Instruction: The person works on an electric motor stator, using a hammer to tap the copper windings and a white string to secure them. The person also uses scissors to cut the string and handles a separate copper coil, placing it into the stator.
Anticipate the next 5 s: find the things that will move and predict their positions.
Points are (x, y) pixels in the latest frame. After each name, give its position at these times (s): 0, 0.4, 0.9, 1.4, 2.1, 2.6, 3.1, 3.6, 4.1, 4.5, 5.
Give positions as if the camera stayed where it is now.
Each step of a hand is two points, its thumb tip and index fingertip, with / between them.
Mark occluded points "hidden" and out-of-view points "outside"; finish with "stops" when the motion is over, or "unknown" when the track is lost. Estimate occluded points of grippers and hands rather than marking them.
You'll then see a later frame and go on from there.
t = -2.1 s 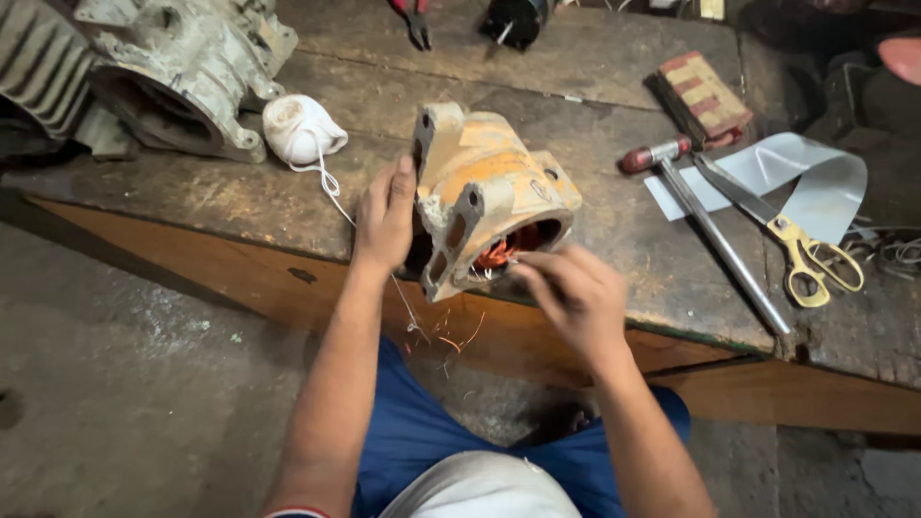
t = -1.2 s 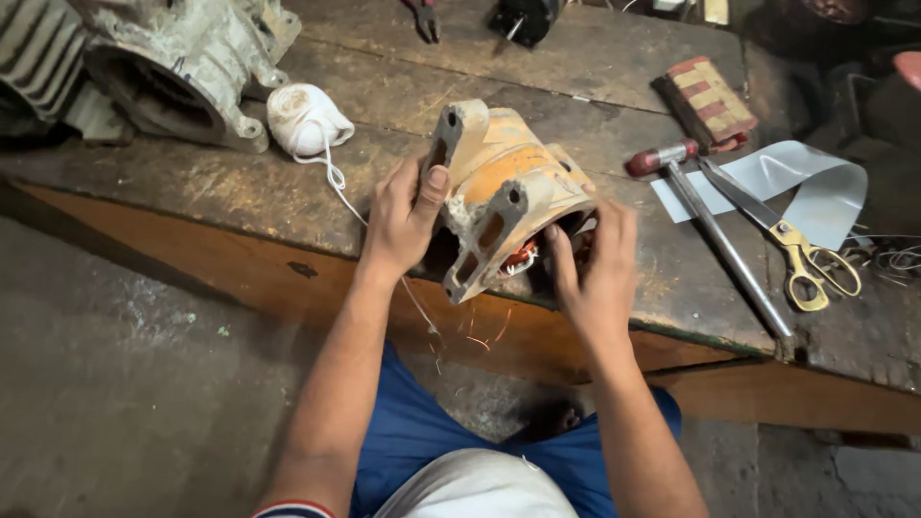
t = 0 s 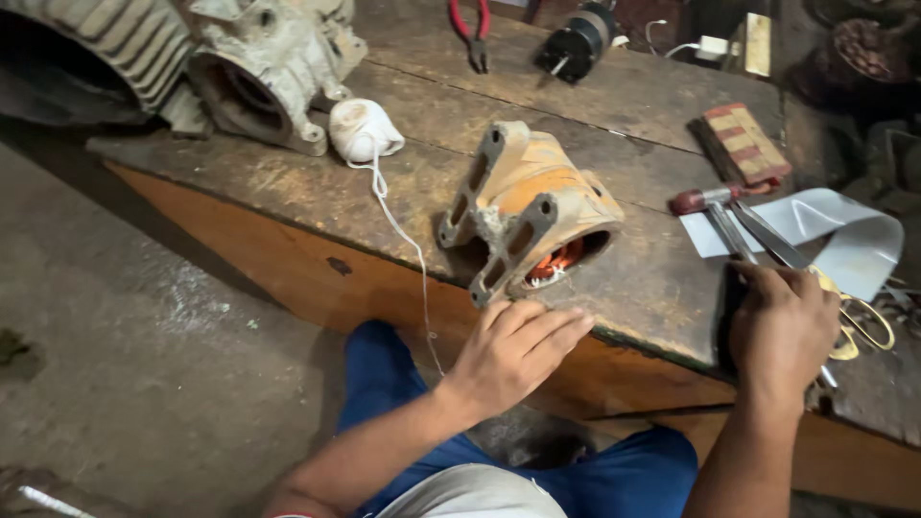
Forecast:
orange motor stator housing: (530, 210) (530, 210) (530, 210) (538, 212) (542, 206) (548, 208) (560, 209) (563, 209) (561, 212) (550, 214) (545, 210)
left hand: (558, 346)/(585, 316) (506, 359)/(509, 345) (514, 353)/(514, 326) (540, 287)/(542, 260) (534, 291)/(545, 271) (515, 295)/(530, 287) (531, 266)/(513, 213) (516, 245)/(516, 201) (514, 289)/(505, 259) (542, 289)/(540, 267) (541, 284)/(534, 264)
right hand: (766, 296)/(744, 274) (761, 299)/(742, 277) (733, 297)/(727, 273) (556, 295)/(549, 261) (613, 263)/(606, 249) (614, 270)/(608, 259) (606, 275)/(617, 266) (610, 276)/(614, 268) (610, 276)/(614, 269) (576, 304)/(573, 273) (564, 297)/(567, 268)

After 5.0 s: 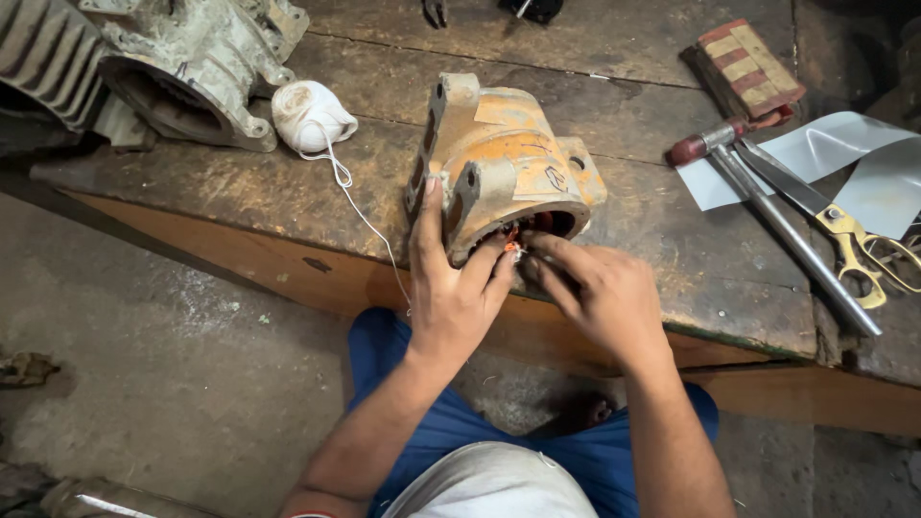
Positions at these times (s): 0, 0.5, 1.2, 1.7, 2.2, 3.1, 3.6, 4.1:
left hand: (509, 255)/(497, 235) (506, 255)/(501, 233) (433, 270)/(403, 225) (425, 248)/(408, 213) (393, 124)/(403, 95) (416, 95)/(452, 105) (415, 92)/(462, 106) (418, 95)/(470, 112)

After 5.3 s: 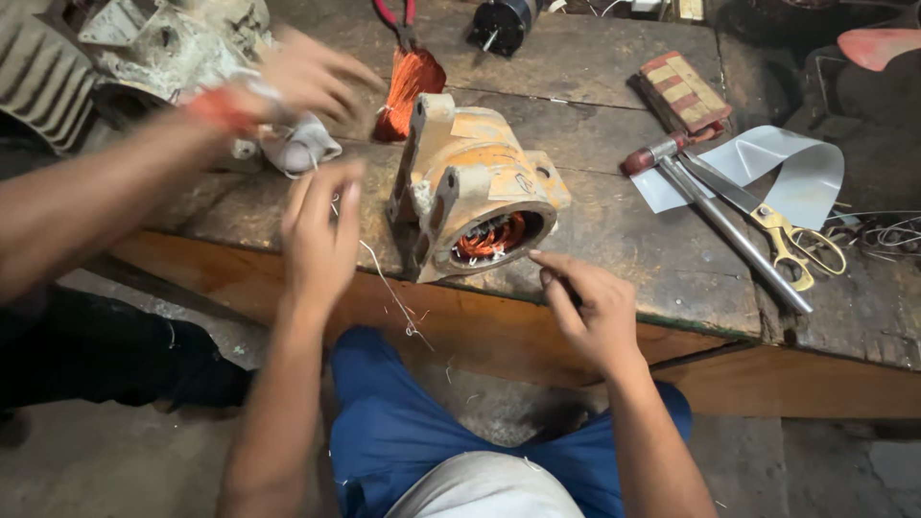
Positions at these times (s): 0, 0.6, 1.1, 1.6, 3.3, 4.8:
copper wire coil: (412, 89) (420, 82) outside (629, 198) (610, 236) (616, 244)
left hand: (351, 189)/(353, 173) (402, 152)/(392, 124) outside (642, 278)/(646, 238) (611, 302)/(626, 268) (553, 385)/(570, 320)
right hand: (552, 276)/(538, 255) (549, 281)/(538, 261) (549, 286)/(539, 266) (554, 415)/(554, 399) unknown

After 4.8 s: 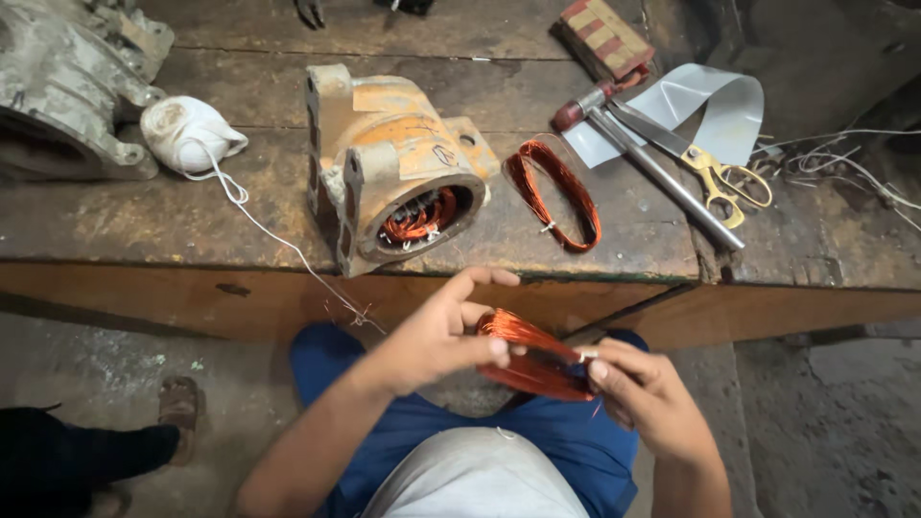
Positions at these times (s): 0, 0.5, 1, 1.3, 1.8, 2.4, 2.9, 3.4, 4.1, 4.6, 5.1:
copper wire coil: (535, 357) (520, 312) (511, 326) (532, 354) (521, 385) (532, 384) (526, 385) (526, 394) (564, 387) (506, 398) (528, 355)
left hand: (500, 344)/(511, 276) (449, 281)/(477, 270) (441, 303)/(462, 301) (476, 330)/(495, 333) (521, 392)/(536, 385) (542, 369)/(533, 389) (527, 375)/(515, 395) (515, 420)/(516, 410) (520, 403)/(534, 383) (492, 414)/(513, 378) (483, 372)/(491, 351)
right hand: (597, 365)/(573, 355) (598, 312)/(560, 307) (777, 359)/(820, 312) (593, 378)/(600, 323) (571, 396)/(561, 385) (562, 392)/(568, 383) (547, 396)/(554, 386) (582, 395)/(589, 393) (626, 373)/(637, 372) (550, 450)/(539, 390) (526, 384)/(550, 319)

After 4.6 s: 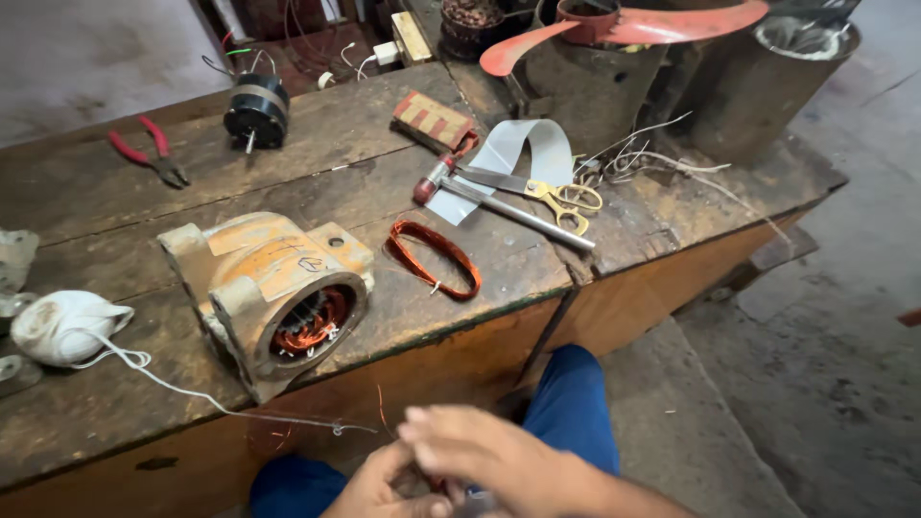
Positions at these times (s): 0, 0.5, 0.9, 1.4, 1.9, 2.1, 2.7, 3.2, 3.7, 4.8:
copper wire coil: (432, 475) (449, 422) (438, 419) (392, 402) (398, 405) (406, 405) (392, 405) (380, 378) (341, 341) (301, 306)
left hand: (433, 495)/(446, 450) (413, 456)/(418, 431) (387, 448)/(394, 434) (328, 433)/(333, 418) (373, 439)/(373, 426) (387, 429)/(386, 421) (378, 436)/(376, 425) (355, 399)/(356, 393) (270, 432)/(285, 399) (261, 283)/(278, 270)
right hand: (474, 511)/(439, 458) (455, 452)/(453, 382) (450, 455)/(468, 389) (479, 432)/(482, 370) (409, 443)/(414, 411) (394, 442)/(400, 413) (391, 453)/(391, 426) (364, 418)/(380, 397) (331, 376)/(353, 361) (281, 338)/(308, 337)

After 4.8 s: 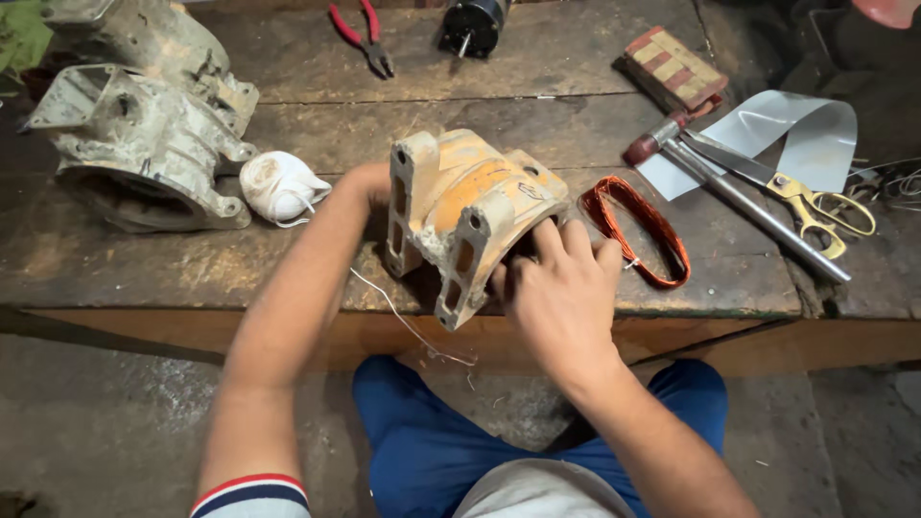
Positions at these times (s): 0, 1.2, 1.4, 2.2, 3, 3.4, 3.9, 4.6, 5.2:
orange motor stator housing: (472, 216) (467, 214) (464, 215) (466, 216) (465, 218) (456, 217) stops
left hand: (450, 200)/(464, 191) (456, 203)/(474, 191) (455, 201)/(473, 189) (451, 205)/(470, 191) (431, 198)/(451, 174) (427, 204)/(443, 182) (423, 199)/(435, 187) (428, 191)/(442, 167) (429, 199)/(445, 173)
right hand: (500, 269)/(522, 275) (503, 261)/(522, 253) (500, 261)/(528, 250) (500, 258)/(534, 261) (517, 273)/(529, 265) (540, 293)/(511, 250) (533, 300)/(509, 256) (523, 309)/(501, 258) (538, 296)/(516, 256)

